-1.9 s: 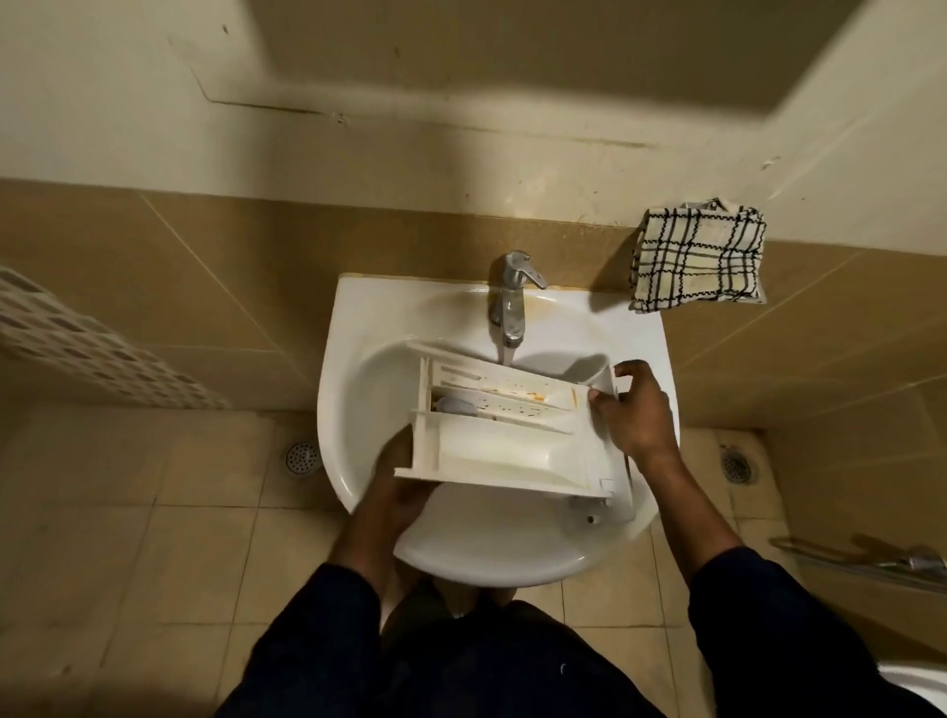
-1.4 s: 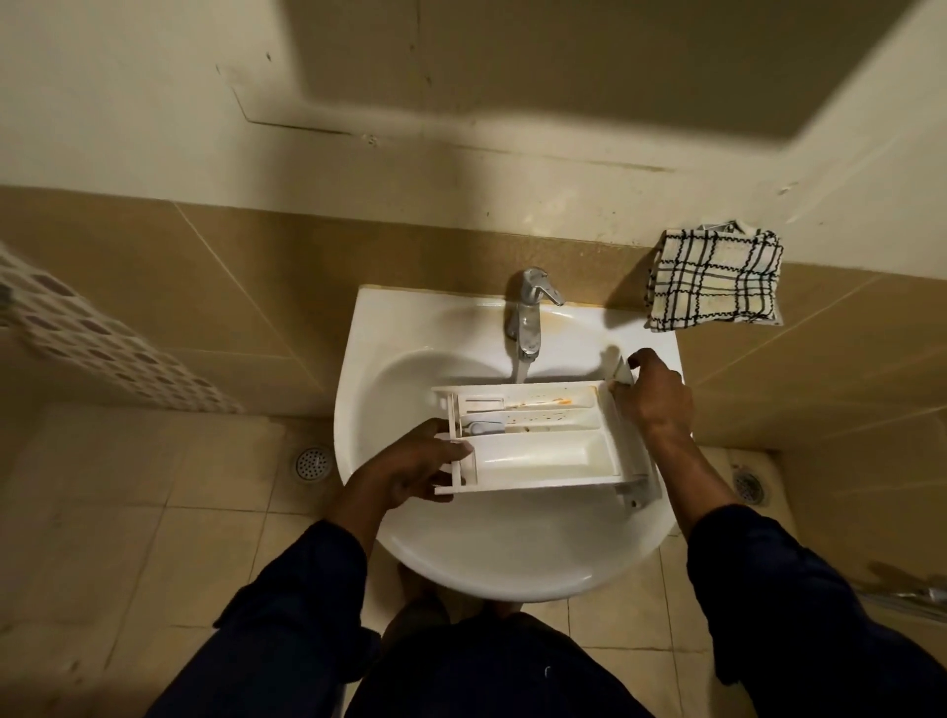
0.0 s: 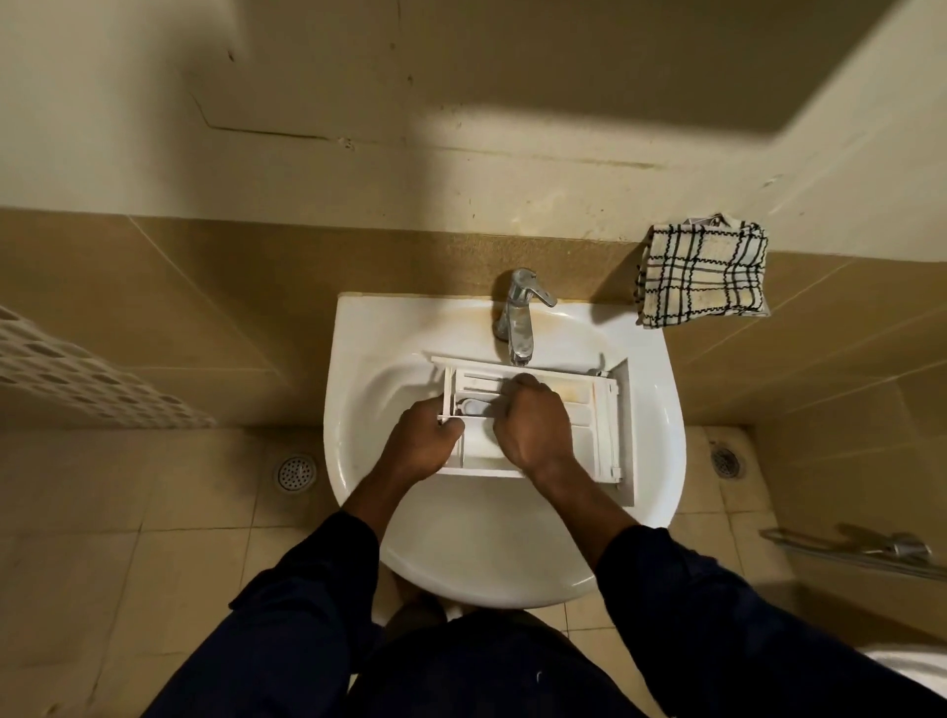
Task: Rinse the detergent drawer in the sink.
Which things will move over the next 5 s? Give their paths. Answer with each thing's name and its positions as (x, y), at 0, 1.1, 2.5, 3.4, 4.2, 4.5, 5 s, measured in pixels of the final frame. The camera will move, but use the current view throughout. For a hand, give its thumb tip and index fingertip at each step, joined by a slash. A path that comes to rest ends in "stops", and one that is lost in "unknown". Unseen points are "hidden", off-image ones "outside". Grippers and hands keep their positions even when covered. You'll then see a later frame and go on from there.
white plastic detergent drawer: (533, 425) (525, 422) (513, 409) (526, 409) (541, 386) (555, 383) (546, 390)
left hand: (455, 423)/(465, 423) (448, 434)/(463, 434) (446, 404)/(454, 407) (447, 413)/(456, 419) (472, 395)/(489, 380) (482, 404)/(498, 388) (474, 421)/(489, 417)
right hand: (500, 405)/(503, 412) (500, 392)/(516, 401) (540, 397)/(537, 398) (532, 423)/(529, 405) (524, 404)/(519, 382) (509, 397)/(515, 384) (510, 402)/(505, 396)

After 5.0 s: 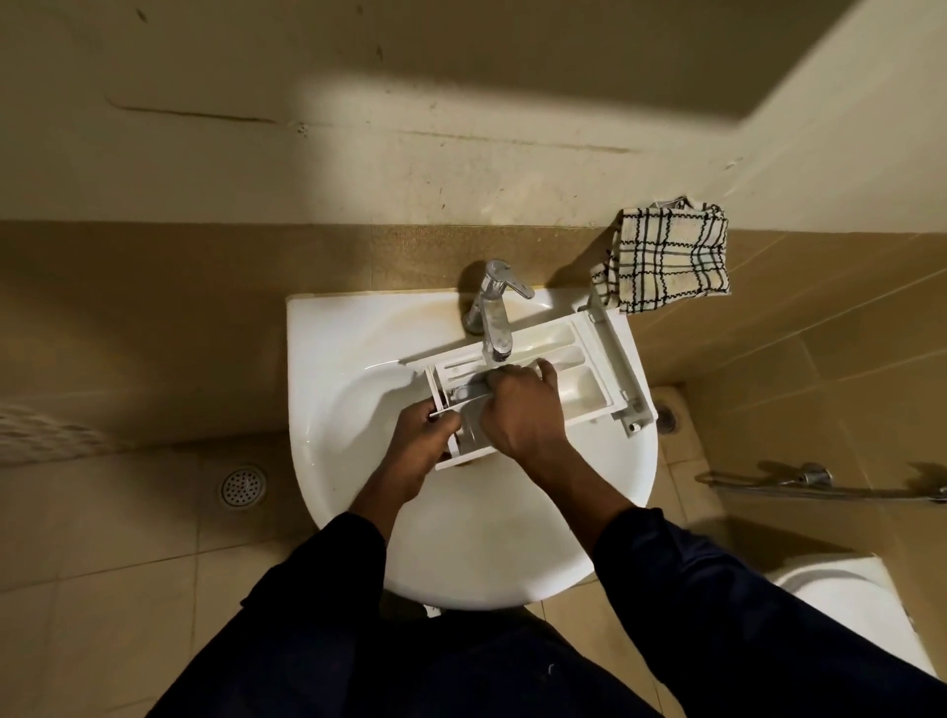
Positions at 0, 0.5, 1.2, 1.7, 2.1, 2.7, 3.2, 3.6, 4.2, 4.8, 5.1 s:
white plastic detergent drawer: (527, 383) (507, 389) (501, 383) (508, 393) (500, 446) (439, 422) (453, 421) (461, 425) (533, 415) (556, 398) (585, 403)
left hand: (456, 424)/(470, 416) (436, 427)/(448, 421) (426, 410)/(441, 399) (439, 432)/(455, 426) (427, 481)/(444, 461) (386, 411)/(391, 399) (388, 427)/(392, 416) (388, 444)/(402, 435) (455, 431)/(466, 414) (476, 400)/(495, 395) (506, 395)/(513, 389)
right hand: (494, 402)/(484, 392) (504, 399)/(491, 388) (496, 413)/(486, 383) (489, 417)/(471, 394) (522, 439)/(512, 431) (493, 402)/(493, 389) (502, 415)/(513, 387) (501, 450)/(522, 414) (497, 409)/(504, 369) (469, 422)/(470, 387) (542, 401)/(534, 385)

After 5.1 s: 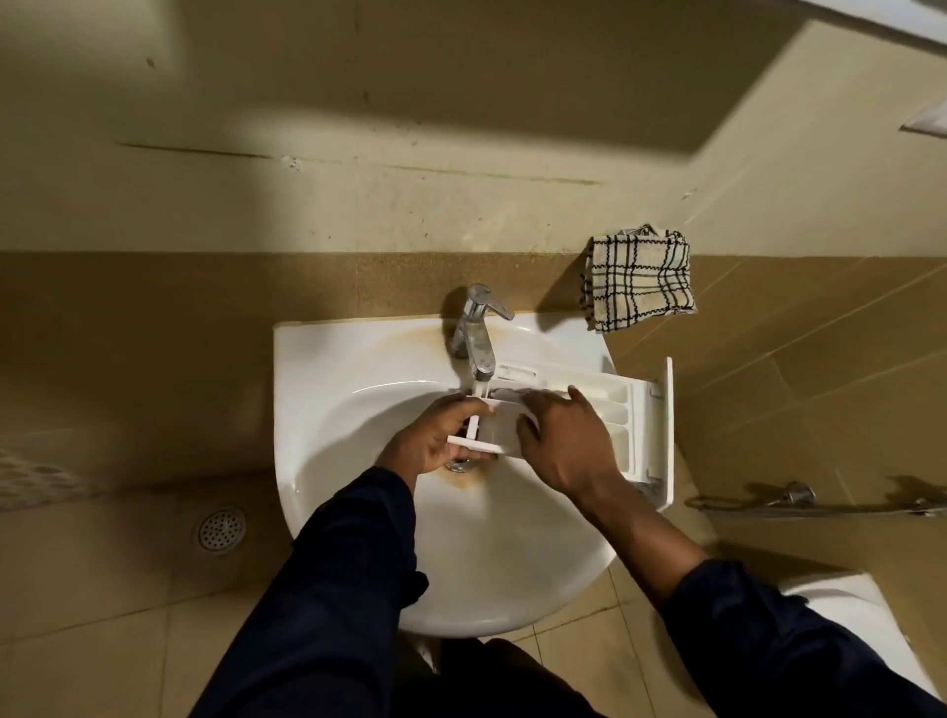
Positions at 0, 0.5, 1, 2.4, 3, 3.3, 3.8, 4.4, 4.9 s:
white plastic detergent drawer: (570, 419) (556, 415) (530, 427) (537, 435) (530, 449) (524, 451) (523, 457) (564, 457) (586, 427)
left hand: (493, 414)/(500, 409) (483, 429)/(491, 411) (463, 449)/(469, 440) (440, 370)/(466, 329) (483, 411)/(474, 417) (499, 407)/(479, 430) (475, 419)/(479, 441) (511, 435)/(520, 458) (420, 373)/(434, 374)
right hand: (528, 417)/(520, 403) (516, 428)/(506, 417) (611, 419)/(633, 388) (628, 423)/(607, 408) (617, 424)/(594, 406) (608, 425)/(579, 397) (594, 395)/(605, 369) (596, 436)/(591, 442) (626, 393)/(620, 401)

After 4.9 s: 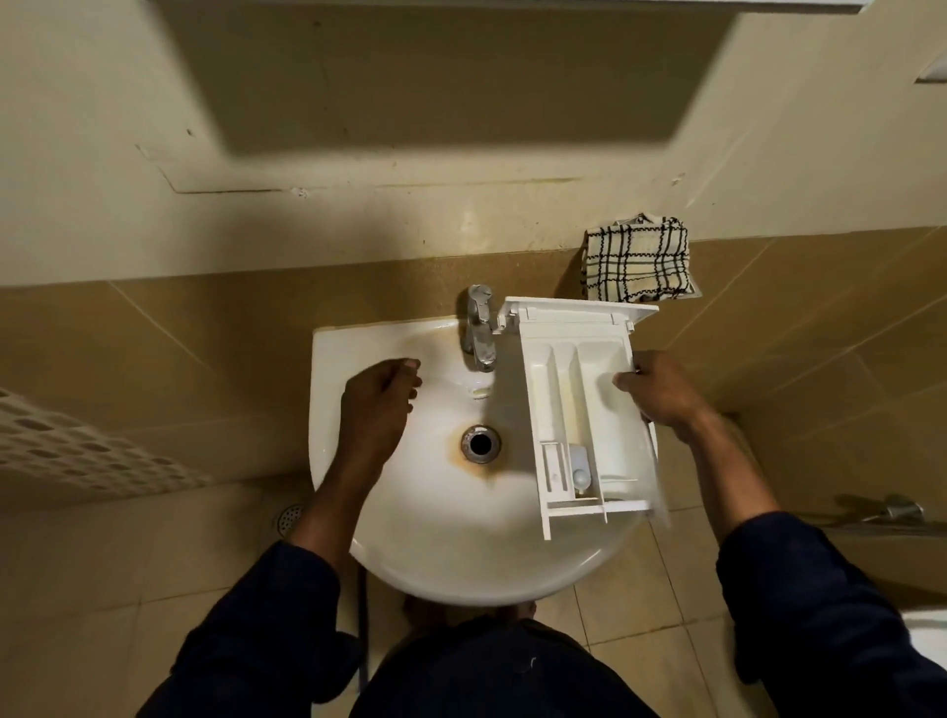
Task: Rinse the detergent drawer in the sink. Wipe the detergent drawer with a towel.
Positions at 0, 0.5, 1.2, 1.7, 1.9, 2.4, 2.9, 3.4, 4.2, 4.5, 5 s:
white plastic detergent drawer: (584, 415) (607, 452) (547, 466) (491, 449) (479, 444) (461, 439) (469, 442) (498, 451) (488, 454) (495, 464) (498, 456)
black and white checkered towel: (638, 261) (638, 261) (638, 261) (638, 261) (638, 261) (633, 264) (632, 272) (629, 285) (515, 448) (530, 444) (464, 434)
left hand: (409, 361)/(422, 362) (460, 339)/(474, 334) (491, 402)/(483, 407) (443, 408)/(438, 397) (433, 411)/(414, 388) (441, 411)/(412, 384) (461, 420)/(420, 382) (446, 432)/(431, 408) (416, 458)/(423, 428) (420, 469)/(422, 433) (428, 470)/(425, 423)
right hand: (622, 380)/(619, 388) (630, 404)/(623, 408) (544, 408)/(536, 405) (489, 393)/(478, 357) (566, 294)/(559, 278) (603, 324)/(610, 253) (632, 306)/(626, 285) (658, 262)/(644, 248) (543, 521)/(513, 414) (554, 450)/(527, 406) (473, 468)/(452, 404)

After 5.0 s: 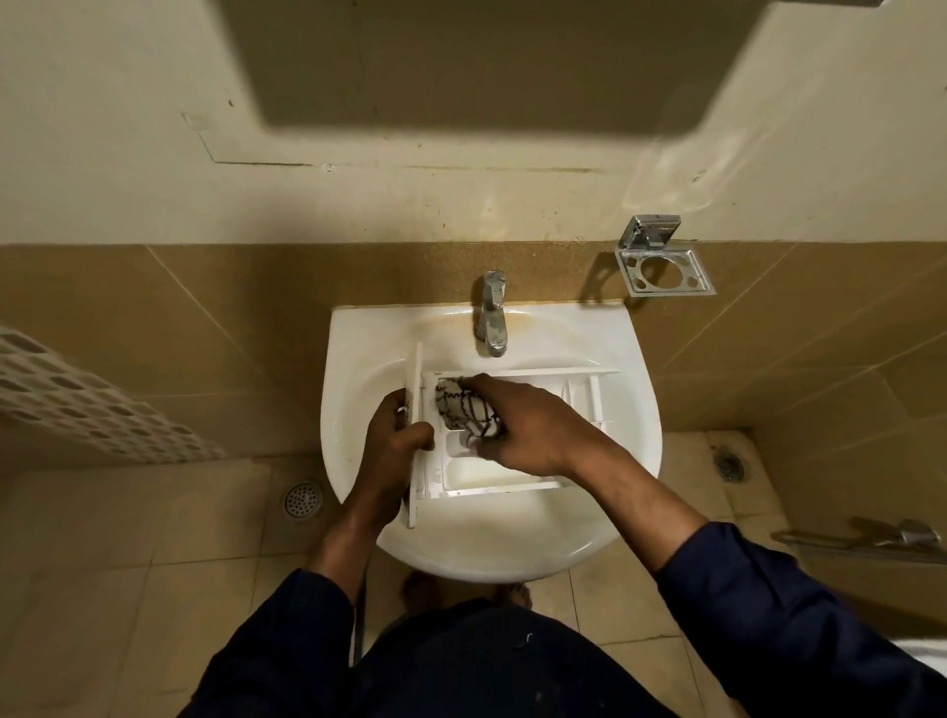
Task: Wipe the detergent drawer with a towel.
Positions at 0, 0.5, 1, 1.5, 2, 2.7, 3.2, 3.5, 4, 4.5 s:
white plastic detergent drawer: (500, 432) (494, 424) (496, 420) (497, 420) (498, 431) (490, 420) (490, 421) (483, 415) (481, 405) (486, 398)
black and white checkered towel: (469, 409) (501, 397) (505, 388) (520, 388) (488, 362) (493, 399) (493, 397) (509, 387) (492, 422) (460, 425)
left hand: (432, 439)/(432, 396) (426, 435)/(430, 393) (428, 431)/(431, 390) (429, 427)/(432, 394) (430, 440)/(431, 396) (424, 428)/(424, 381) (422, 435)/(422, 382) (418, 430)/(417, 386) (426, 422)/(414, 372) (431, 414)/(422, 364)
right hand: (475, 441)/(459, 378) (537, 406)/(496, 373) (538, 397)/(513, 371) (555, 405)/(521, 364) (539, 410)/(506, 361) (535, 428)/(503, 386) (524, 418)/(492, 379) (548, 416)/(511, 365) (534, 439)/(502, 409) (492, 444)/(467, 415)

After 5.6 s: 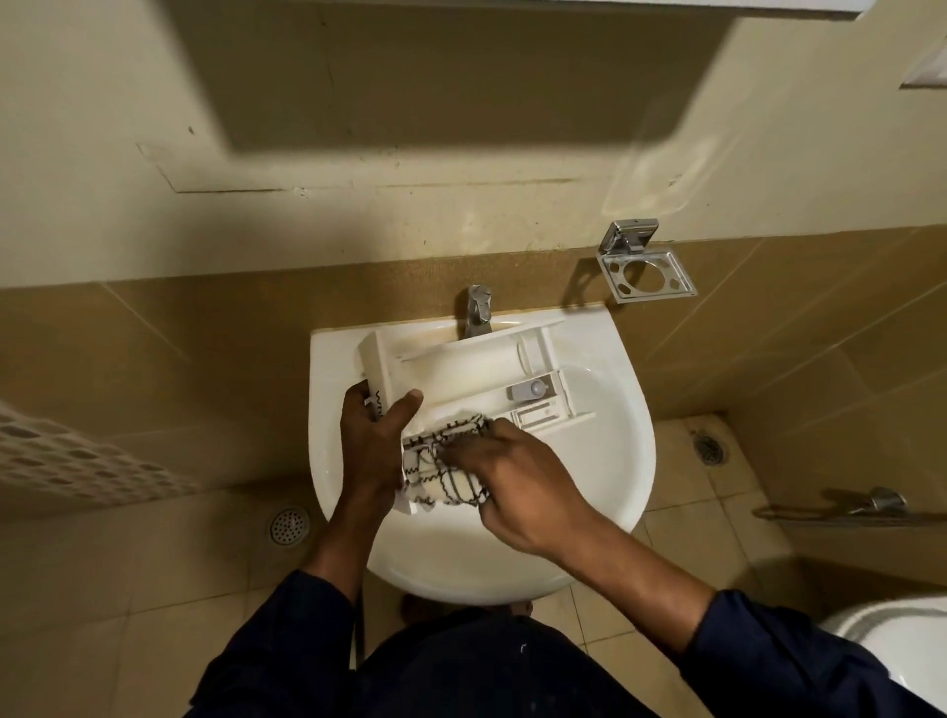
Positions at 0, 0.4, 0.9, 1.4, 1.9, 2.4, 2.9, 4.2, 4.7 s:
white plastic detergent drawer: (466, 400) (483, 414) (485, 413) (485, 412) (531, 428) (498, 417) (515, 434) (472, 423) (476, 411)
black and white checkered towel: (445, 463) (494, 463) (508, 461) (520, 460) (453, 381) (460, 476) (484, 395) (581, 423) (643, 400)
left hand: (420, 396)/(393, 381) (421, 439)/(411, 390) (424, 438)/(416, 393) (423, 432)/(418, 397) (444, 390)/(462, 400) (425, 397)/(425, 399) (447, 413)/(448, 406) (410, 428)/(407, 402) (415, 413)/(401, 387)
right hand: (498, 494)/(444, 458) (506, 472)/(504, 447) (524, 470)/(515, 448) (553, 474)/(518, 445) (477, 425)/(454, 366) (493, 504)/(452, 490) (518, 405)/(502, 363) (641, 464)/(595, 410) (674, 423)/(648, 381)

